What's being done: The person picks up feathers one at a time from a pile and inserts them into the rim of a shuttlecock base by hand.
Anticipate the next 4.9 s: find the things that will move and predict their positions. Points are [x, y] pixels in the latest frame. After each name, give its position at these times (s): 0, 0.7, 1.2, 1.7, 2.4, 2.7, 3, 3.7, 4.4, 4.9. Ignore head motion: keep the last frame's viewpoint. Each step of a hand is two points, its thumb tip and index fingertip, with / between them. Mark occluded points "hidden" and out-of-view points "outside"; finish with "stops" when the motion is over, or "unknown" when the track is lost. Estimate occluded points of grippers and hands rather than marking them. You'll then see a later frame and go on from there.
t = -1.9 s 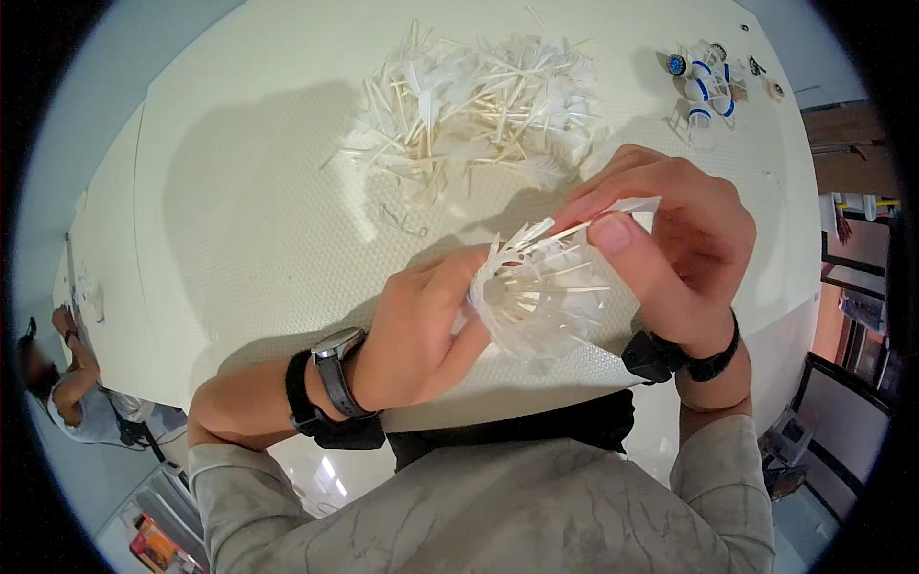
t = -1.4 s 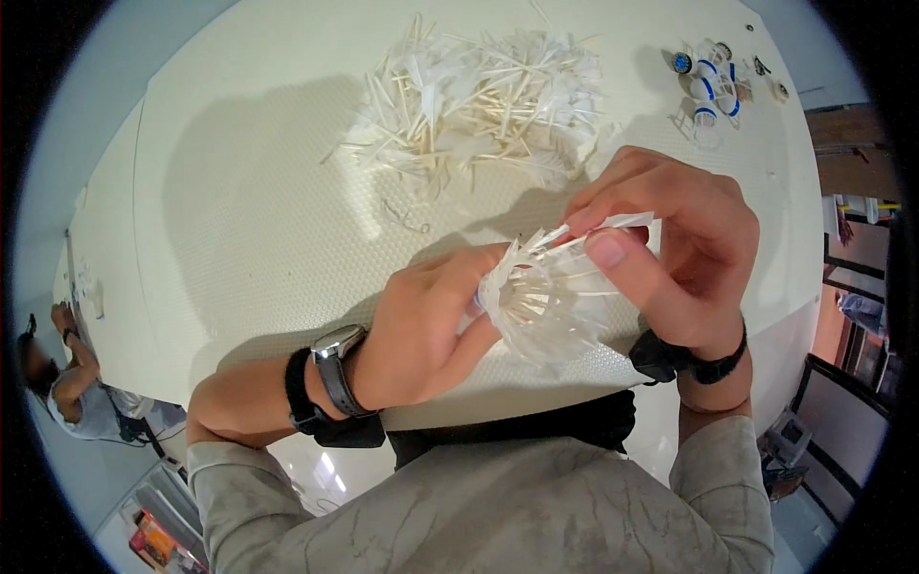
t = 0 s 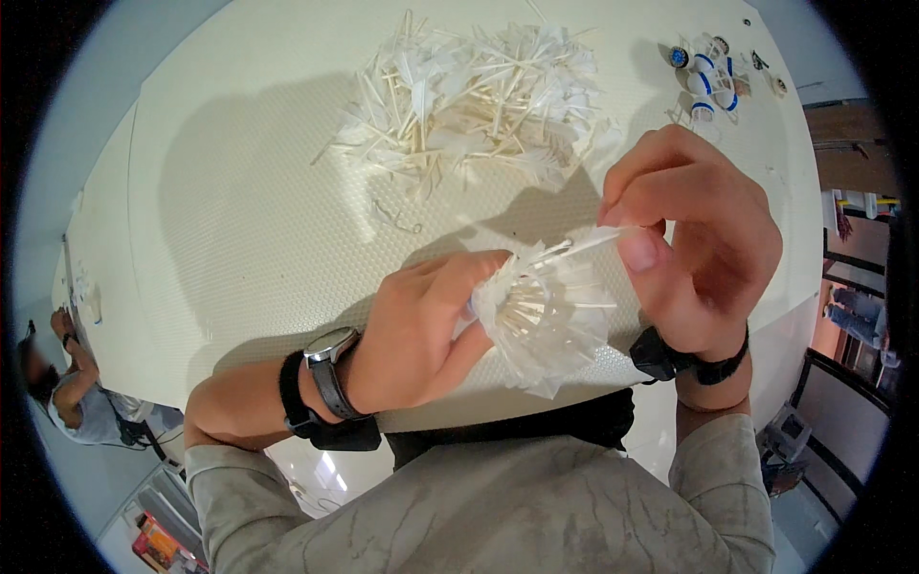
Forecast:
white feathered shuttlecock with blue band: [536, 310] [539, 326] [532, 339] [535, 340] [537, 338] [533, 339] [541, 328] [565, 354] [569, 366] [564, 376]
white feather: [583, 243] [576, 267] [579, 282] [575, 288] [577, 285] [571, 285] hidden hidden hidden hidden
left hand: [496, 324]/[506, 262] [496, 336]/[513, 279] [479, 338]/[512, 283] [491, 335]/[522, 284] [487, 335]/[521, 286] [485, 336]/[513, 283] [490, 317]/[526, 255] [498, 331]/[541, 275] [518, 362]/[555, 296] [514, 386]/[528, 333]
right hand: [625, 249]/[624, 221] [614, 265]/[606, 242] [613, 283]/[605, 261] [618, 291]/[613, 277] [616, 293]/[617, 277] [614, 295]/[613, 274] [584, 321]/[561, 264] [587, 345]/[576, 303] [592, 359]/[569, 321] [592, 363]/[577, 344]

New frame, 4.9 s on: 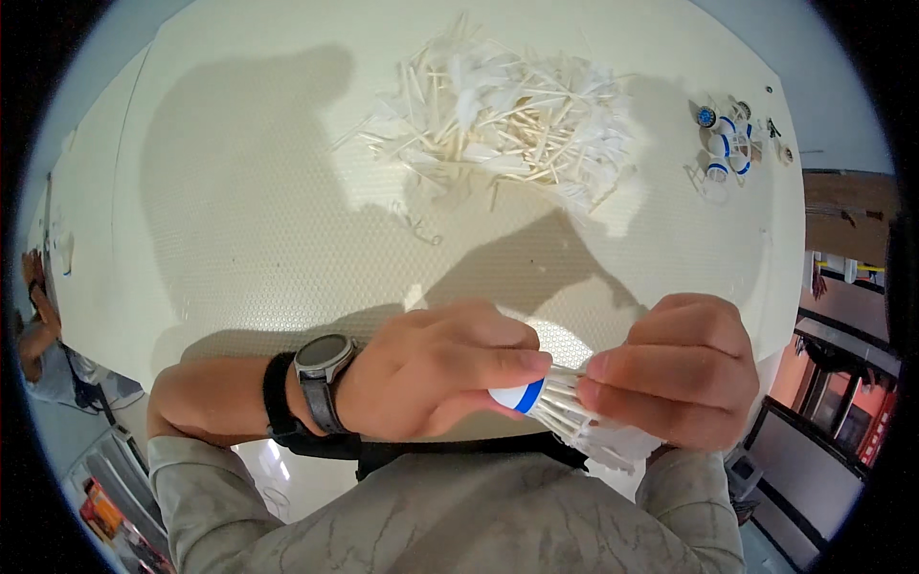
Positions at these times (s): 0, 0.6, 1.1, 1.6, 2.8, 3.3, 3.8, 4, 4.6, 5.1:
white feathered shuttlecock with blue band: [569, 406] [568, 413] [548, 309] [475, 240] [563, 204] [514, 184] [514, 192] [510, 196] [489, 212] [465, 237]
left hand: [511, 409]/[538, 362] [509, 402]/[542, 364] [482, 304]/[490, 268] [467, 269]/[514, 244] [489, 248]/[498, 180] [485, 198]/[475, 152] [460, 182]/[449, 163] [460, 176]/[444, 164] [459, 243]/[473, 201] [434, 254]/[477, 218]
right hand: [595, 395]/[593, 379] [588, 396]/[586, 383] [619, 387]/[600, 216] unknown

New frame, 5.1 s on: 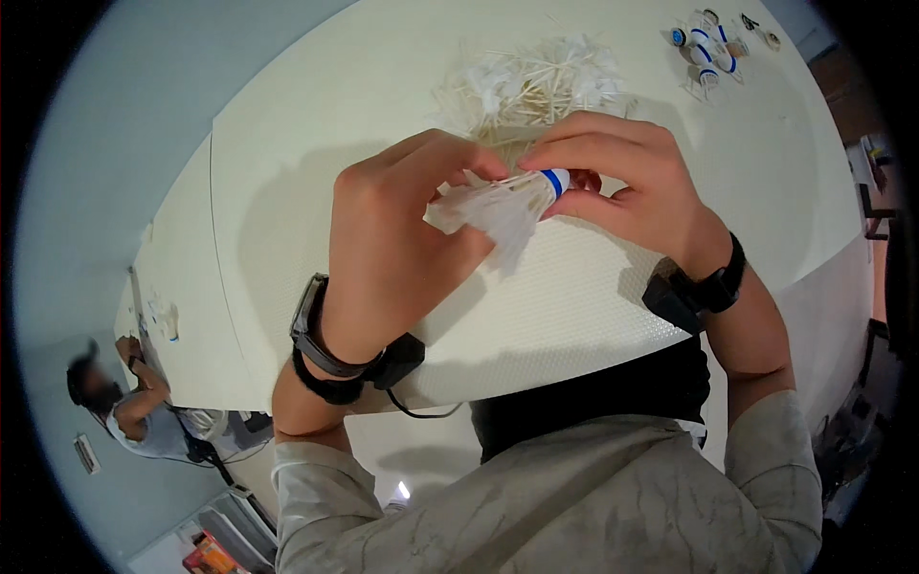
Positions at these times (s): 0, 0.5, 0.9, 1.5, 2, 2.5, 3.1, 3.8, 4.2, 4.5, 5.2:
white feathered shuttlecock with blue band: [505, 205] [496, 225] [481, 210] outside outside outside hidden hidden hidden hidden hidden
white plastic shuttlecock base with perforated rim: [708, 82] [708, 82] [708, 82] [708, 82] [690, 76] [671, 70] [551, 258] [543, 249] [491, 199] [499, 204] [539, 226]
left hand: [472, 212]/[489, 174] [477, 215]/[482, 184] [448, 212]/[484, 172] [326, 135]/[314, 64] [501, 280]/[463, 292] [538, 223]/[535, 186] [580, 275]/[578, 256] [575, 262]/[570, 245] [520, 178]/[551, 195] [525, 187]/[553, 218] [566, 238]/[558, 222]
right hand: [550, 211]/[530, 169] [547, 229]/[532, 183] [535, 222]/[527, 179] [670, 36]/[660, 9] [658, 67]/[668, 67] [681, 78]/[685, 72] [598, 109]/[580, 92] [606, 91]/[601, 80] [586, 138]/[576, 127] [578, 150]/[565, 137] [592, 146]/[590, 135]

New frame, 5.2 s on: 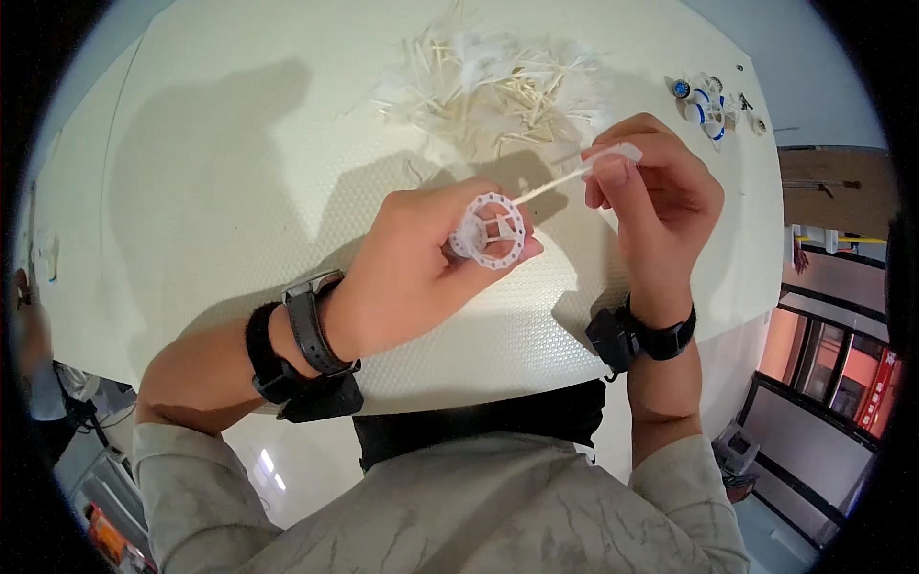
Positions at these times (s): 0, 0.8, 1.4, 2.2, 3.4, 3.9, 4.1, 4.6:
white plastic shuttlecock base with perforated rim: [488, 232] [494, 274] [492, 294] [488, 314] [491, 316] [489, 326] stops
white feather: [580, 171] [576, 198] [572, 215] [564, 253] [558, 265] [551, 238] [541, 232] [522, 225]
left hand: [513, 253]/[507, 233] [528, 303]/[523, 278] [522, 331]/[525, 304] [516, 352]/[512, 329] [524, 360]/[510, 338] [518, 367]/[509, 343] [515, 371]/[506, 347] [510, 374]/[500, 348]
right hand: [588, 166]/[591, 154] [593, 185]/[587, 174] [587, 207]/[584, 187] [585, 266]/[583, 224] [576, 274]/[575, 242] [563, 227]/[552, 213] [561, 215]/[544, 210] [537, 206]/[525, 205]

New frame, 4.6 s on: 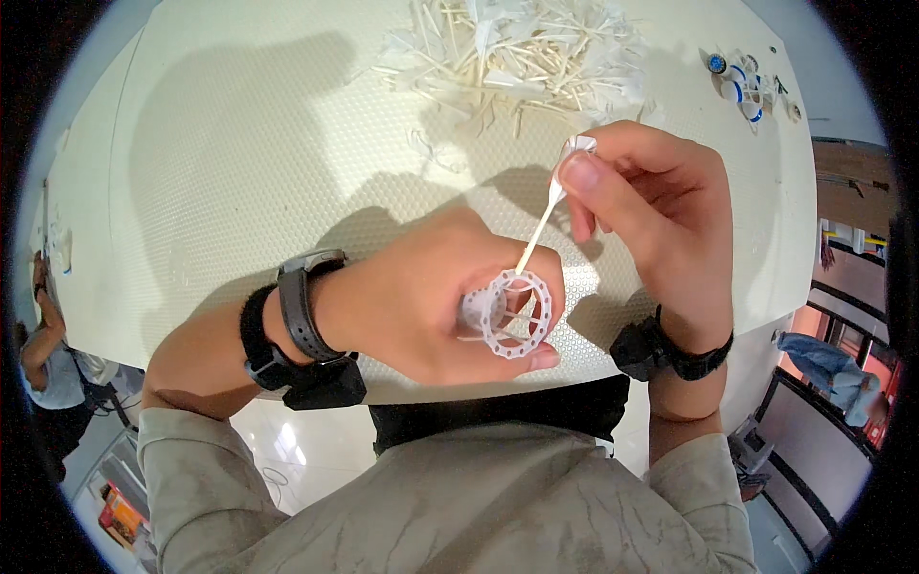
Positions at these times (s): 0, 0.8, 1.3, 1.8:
white plastic shuttlecock base with perforated rim: [507, 311] [495, 309] [486, 304] [489, 301]
white feather: [554, 197] [550, 240] [525, 232] [523, 250]
left hand: [535, 364]/[526, 335] [528, 369]/[511, 333] [528, 366]/[536, 308] [528, 359]/[586, 262]
right hand: [571, 176]/[557, 174] [588, 248]/[573, 226] [572, 236]/[552, 215] [571, 241]/[557, 212]

